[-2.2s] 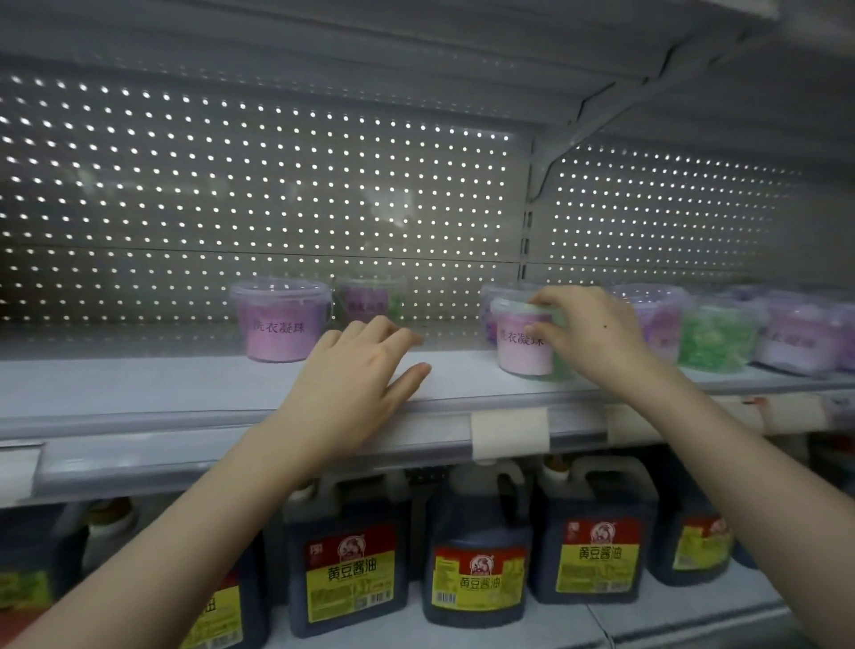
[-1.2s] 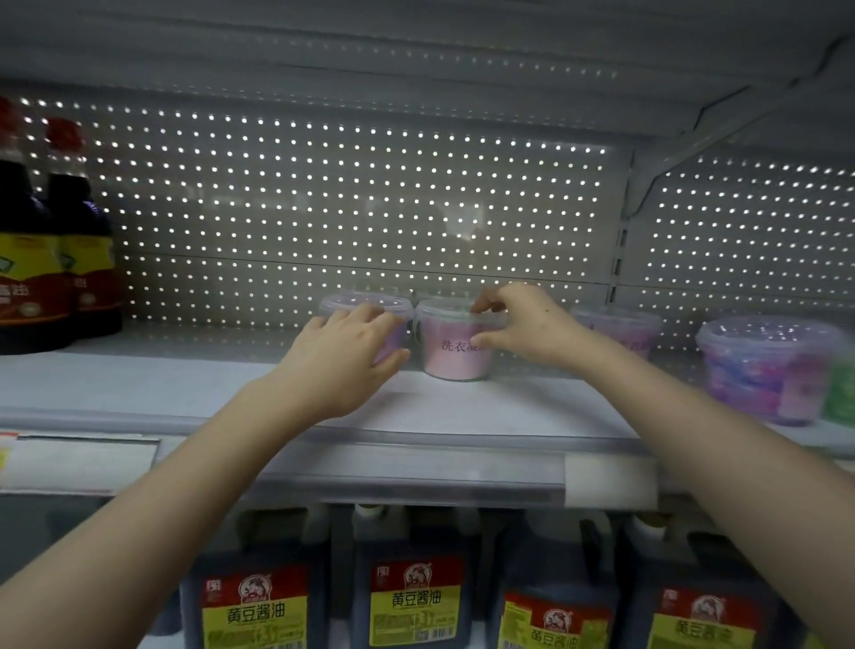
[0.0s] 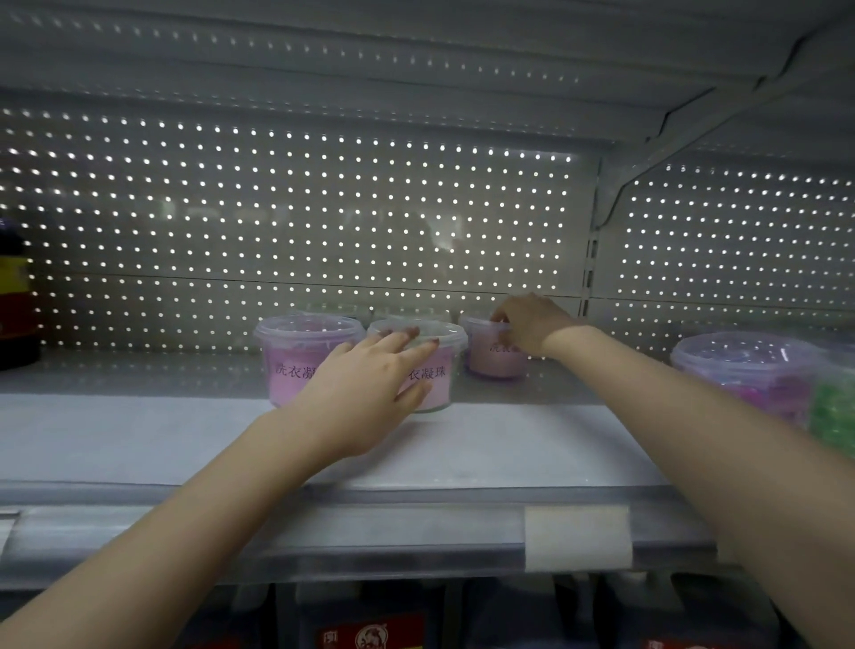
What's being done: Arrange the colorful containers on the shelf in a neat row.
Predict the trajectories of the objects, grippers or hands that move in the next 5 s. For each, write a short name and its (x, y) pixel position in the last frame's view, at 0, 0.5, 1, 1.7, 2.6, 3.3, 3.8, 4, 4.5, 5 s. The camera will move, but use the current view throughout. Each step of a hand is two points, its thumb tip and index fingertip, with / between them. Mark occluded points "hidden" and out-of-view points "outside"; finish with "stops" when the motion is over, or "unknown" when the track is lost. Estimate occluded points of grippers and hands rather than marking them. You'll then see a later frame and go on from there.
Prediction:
clear tub of purple pods with pink label: (748, 375) (748, 375) (748, 375) (744, 394) (567, 375) (564, 364) stops
clear tub of green pods with pink label: (835, 405) (835, 405) (835, 405) (835, 405) (835, 405) (835, 405) (807, 395) (809, 396) (732, 390) (722, 390)
left hand: (431, 372)/(441, 325) (432, 372)/(442, 325) (527, 411)/(531, 360) (639, 420)/(614, 383) (478, 371)/(465, 325) (576, 379)/(567, 329) (765, 402)/(739, 350) (777, 402)/(753, 354) (700, 384)/(681, 346) (678, 380)/(663, 344)
right hand: (510, 336)/(498, 337) (508, 339)/(491, 320) (614, 365)/(598, 337) (774, 366)/(763, 343) (602, 372)/(582, 341) (636, 367)/(623, 328) (854, 425)/(832, 360) outside (807, 393)/(807, 367) (720, 389)/(712, 351)

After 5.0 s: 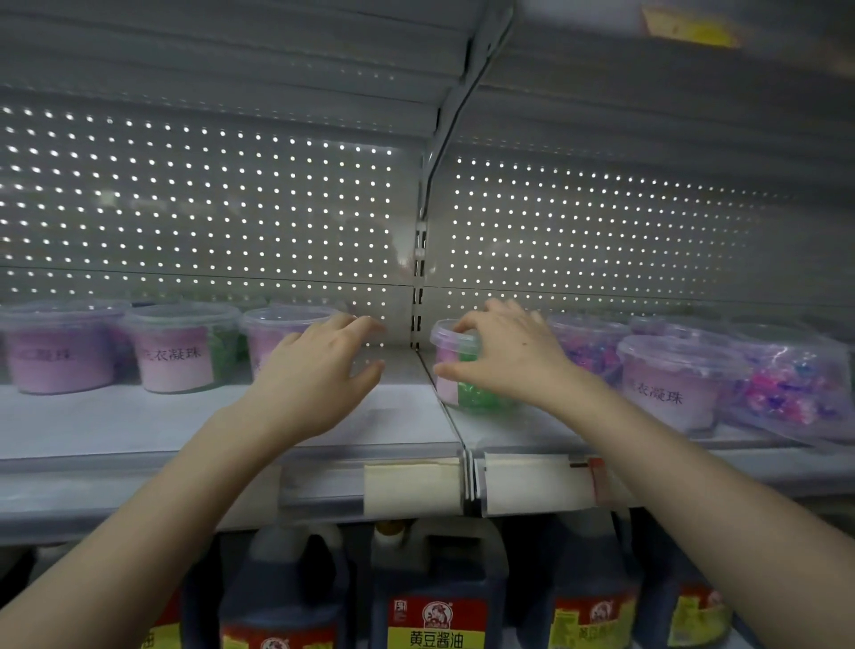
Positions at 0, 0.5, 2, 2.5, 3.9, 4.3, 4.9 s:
clear tub of green pods with pink label: (468, 365) (425, 360) (383, 332) (383, 332) hidden hidden hidden
clear tub of purple pods with pink label: (679, 380) (679, 380) (679, 380) (656, 377) (377, 346) (374, 346) (414, 320)
left hand: (382, 353)/(386, 322) (361, 352)/(363, 323) (374, 352)/(371, 325) (525, 365)/(523, 334) (310, 352)/(311, 307) (332, 350)/(333, 306) (452, 354)/(448, 315)
right hand: (438, 362)/(451, 329) (444, 353)/(441, 337) (414, 338)/(411, 321) (628, 367)/(631, 334) (383, 347)/(382, 324) (397, 350)/(391, 312) (569, 344)/(564, 315)

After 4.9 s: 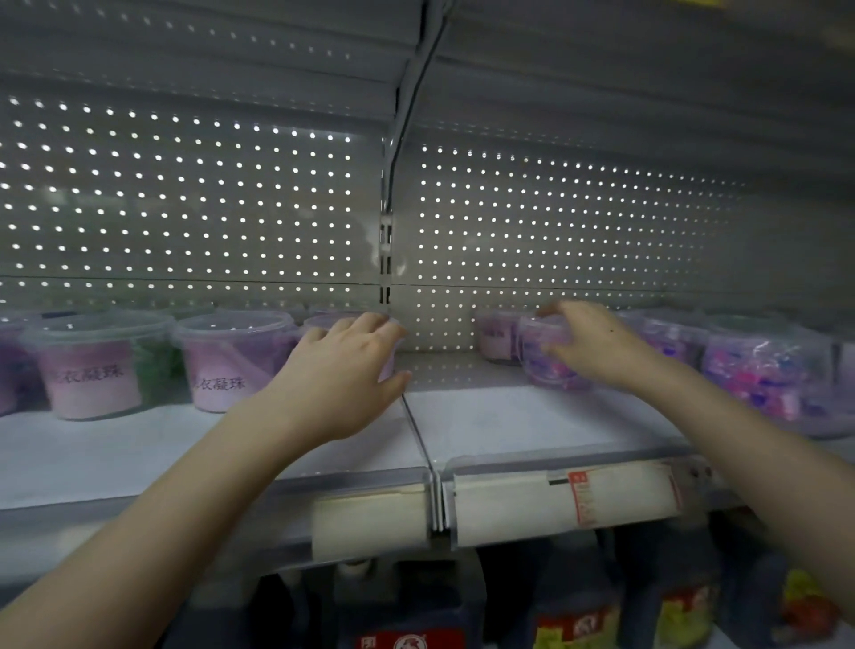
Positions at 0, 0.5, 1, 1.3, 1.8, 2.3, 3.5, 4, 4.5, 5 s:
clear tub of pink and blue pods: (552, 351) (528, 353) (465, 359) (490, 349) (489, 351) (435, 340) (428, 322) stops
clear tub of purple pods with pink label: (500, 336) (500, 336) (500, 336) (500, 336) (500, 336) (500, 336) (503, 332) (502, 348) (453, 356) (444, 355)
left hand: (416, 362)/(412, 318) (422, 359)/(413, 322) (412, 356)/(408, 312) (406, 355)/(403, 311) (402, 355)/(397, 313) (402, 354)/(399, 311) (407, 351)/(405, 312) (403, 353)/(396, 321) (402, 361)/(394, 326) (401, 369)/(399, 333)
right hand: (545, 344)/(539, 313) (536, 348)/(532, 328) (505, 366)/(489, 329) (477, 329)/(474, 327) (518, 341)/(483, 322) (436, 334)/(426, 320) (520, 319)/(508, 312) (552, 336)/(523, 327) (513, 342)/(488, 332) (463, 366)/(449, 323)

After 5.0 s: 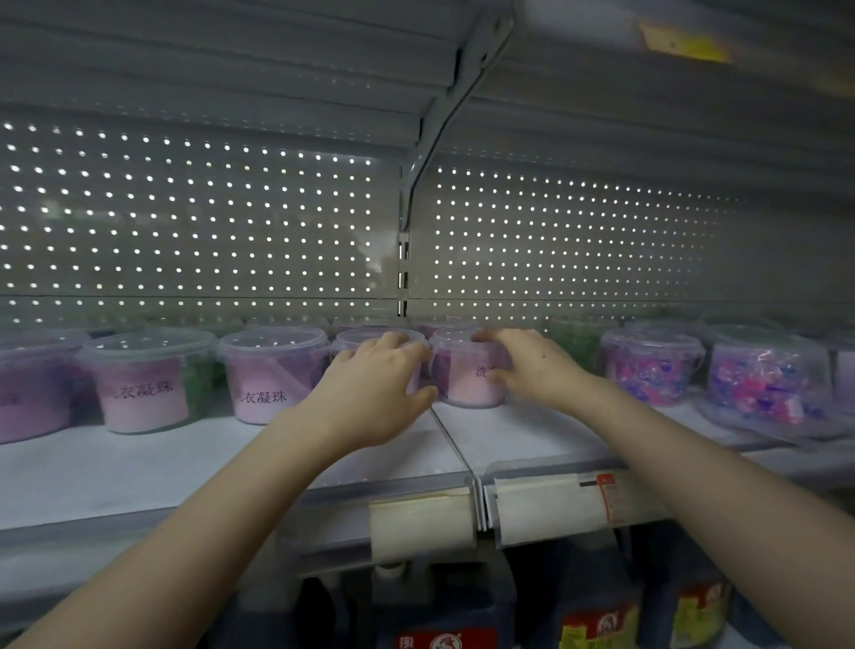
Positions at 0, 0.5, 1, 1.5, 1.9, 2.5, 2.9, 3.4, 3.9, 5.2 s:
clear tub of purple pods with pink label: (470, 367) (509, 359) stops
clear tub of pink and blue pods: (651, 364) (651, 364) (653, 368) (586, 365) (572, 360) (528, 345) (523, 345) (569, 339) stops
clear tub of pink and blue pods: (767, 383) (767, 383) (767, 383) (767, 383) (767, 383) (767, 383) (767, 383) (767, 383) (774, 388) (683, 349)
left hand: (439, 381)/(432, 347) (505, 383)/(494, 344) (552, 384)/(526, 352) (545, 380)/(524, 344) (542, 367)/(527, 333) (517, 364)/(507, 323) (517, 367)/(508, 322) (623, 378)/(606, 333) (713, 394)/(696, 353) (664, 366)/(681, 322)
right hand: (486, 376)/(472, 336) (565, 367)/(556, 328) (665, 356)/(651, 342) (625, 353)/(596, 338) (571, 352)/(556, 340) (539, 344)/(537, 329) (537, 344)/(526, 327) (650, 339)/(638, 318) (810, 388)/(803, 335) (732, 362)/(738, 314)

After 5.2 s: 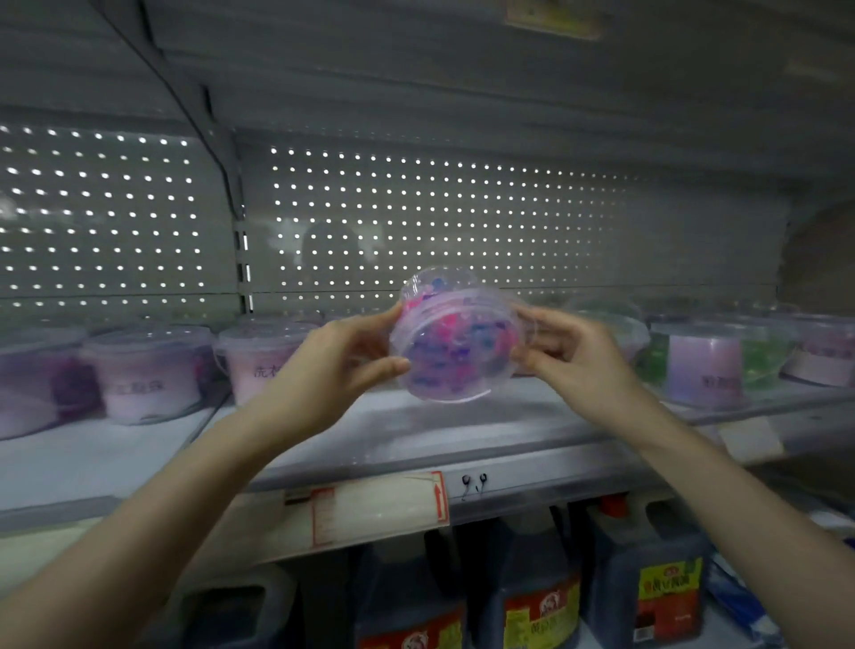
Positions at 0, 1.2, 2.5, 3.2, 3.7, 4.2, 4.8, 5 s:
clear tub of pink and blue pods: (457, 340) (348, 380) (363, 358) (386, 353) stops
left hand: (414, 360)/(433, 309) (312, 367)/(304, 322) (295, 384)/(299, 330) (351, 391)/(357, 335) (417, 380)/(408, 333) (402, 366)/(402, 316) (400, 347)/(407, 313) (398, 347)/(408, 312)
right hand: (505, 353)/(501, 298) (399, 354)/(403, 322) (384, 347)/(391, 329) (487, 337)/(477, 322) (521, 336)/(511, 316) (483, 325)/(473, 312) (433, 309)/(437, 316) (427, 314)/(435, 314)

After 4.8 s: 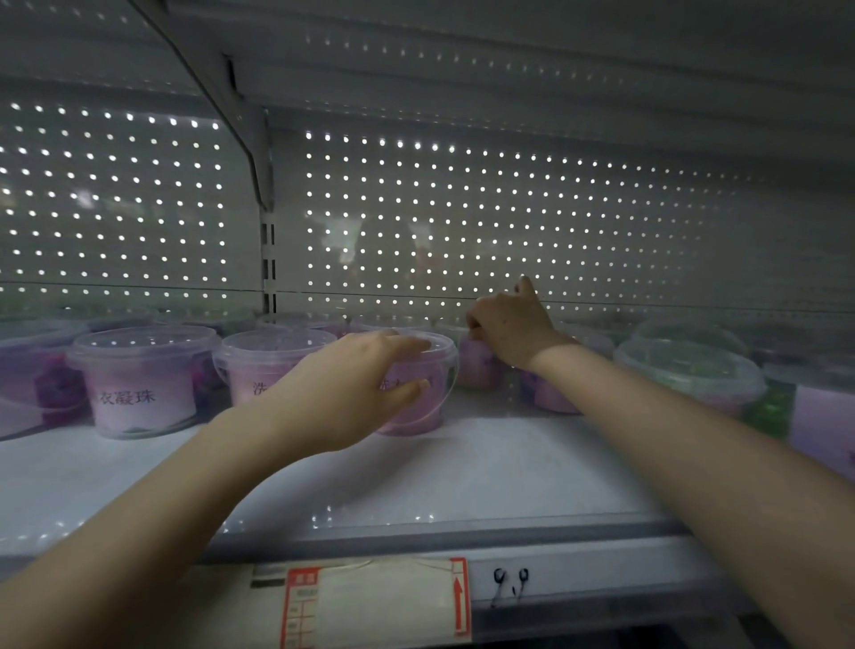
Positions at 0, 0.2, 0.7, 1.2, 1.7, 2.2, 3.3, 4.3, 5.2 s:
clear tub of purple pods with pink label: (553, 384) (553, 384) (559, 374) (519, 385) (503, 380) stops
clear tub of green pods with pink label: (692, 375) (692, 375) (692, 375) (692, 375) (692, 375) (695, 414) (621, 382) (578, 359) (616, 366)
left hand: (426, 374)/(439, 330) (424, 374)/(440, 329) (424, 379)/(437, 332) (424, 378)/(438, 332) (423, 385)/(437, 335) (488, 404)/(492, 353) (550, 391)/(547, 338) (529, 379)/(537, 335) (579, 389)/(574, 331)
right hand: (473, 323)/(477, 331) (466, 329)/(475, 328) (562, 373)/(561, 353) (537, 389)/(530, 358) (510, 387)/(502, 333) (661, 403)/(652, 346) (607, 375)/(589, 347) (577, 362)/(548, 331) (618, 351)/(608, 322)

